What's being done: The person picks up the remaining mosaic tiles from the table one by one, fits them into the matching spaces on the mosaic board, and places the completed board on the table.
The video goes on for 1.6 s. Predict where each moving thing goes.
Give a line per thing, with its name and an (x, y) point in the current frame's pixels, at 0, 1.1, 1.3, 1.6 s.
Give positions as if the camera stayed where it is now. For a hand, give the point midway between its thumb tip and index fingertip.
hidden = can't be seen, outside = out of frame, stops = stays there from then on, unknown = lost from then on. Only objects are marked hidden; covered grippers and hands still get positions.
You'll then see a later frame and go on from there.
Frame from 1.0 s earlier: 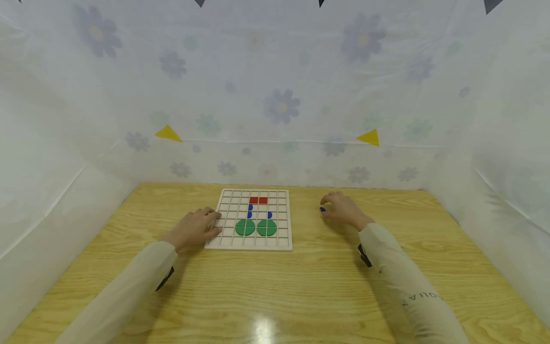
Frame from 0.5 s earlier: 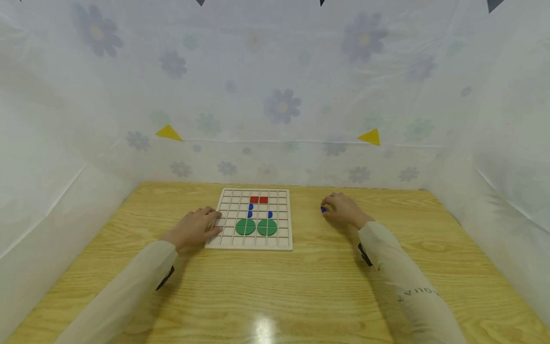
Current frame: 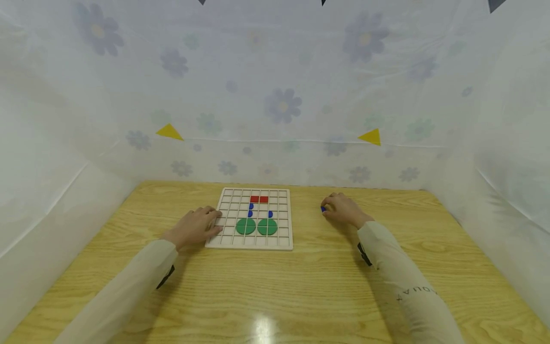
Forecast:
small blue semicircle tile: (323, 208) (315, 206) (310, 207) (300, 207)
right hand: (325, 210) (316, 209) (311, 209) (301, 210)

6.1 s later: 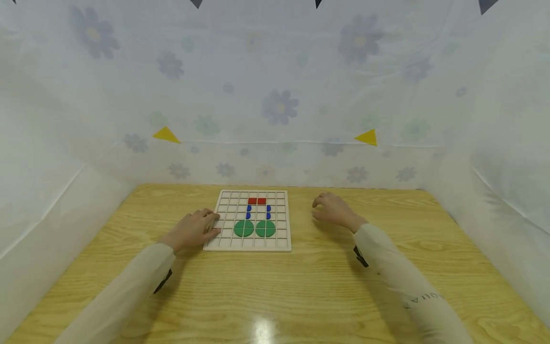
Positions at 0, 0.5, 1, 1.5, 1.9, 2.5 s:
right hand: (315, 212) (336, 215) (344, 217) (345, 216) (344, 216) (334, 213)

